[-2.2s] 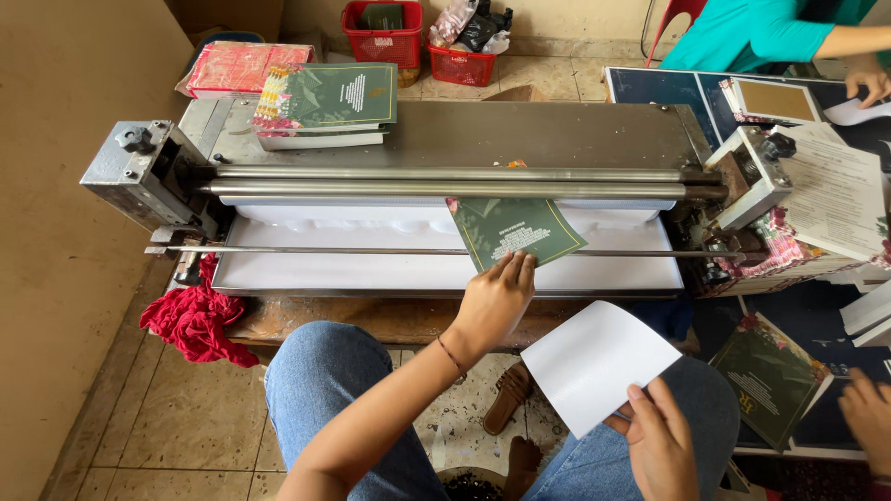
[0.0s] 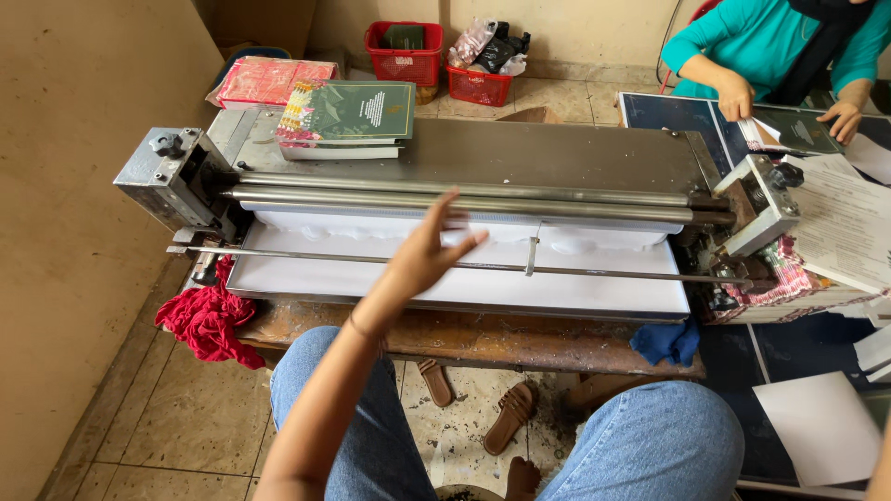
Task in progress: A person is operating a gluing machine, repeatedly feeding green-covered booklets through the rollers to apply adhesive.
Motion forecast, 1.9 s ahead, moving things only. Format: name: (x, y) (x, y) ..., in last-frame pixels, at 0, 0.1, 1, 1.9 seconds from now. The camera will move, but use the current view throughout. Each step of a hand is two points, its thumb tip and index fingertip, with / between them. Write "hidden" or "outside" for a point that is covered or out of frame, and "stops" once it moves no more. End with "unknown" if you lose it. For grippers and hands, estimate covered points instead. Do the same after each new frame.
green floral booklet cover: (348, 110) (348, 110) (408, 88) (521, 150)
left hand: (487, 242)/(459, 194) (471, 179)/(429, 126) (405, 98)/(408, 95) (545, 161)/(520, 160)

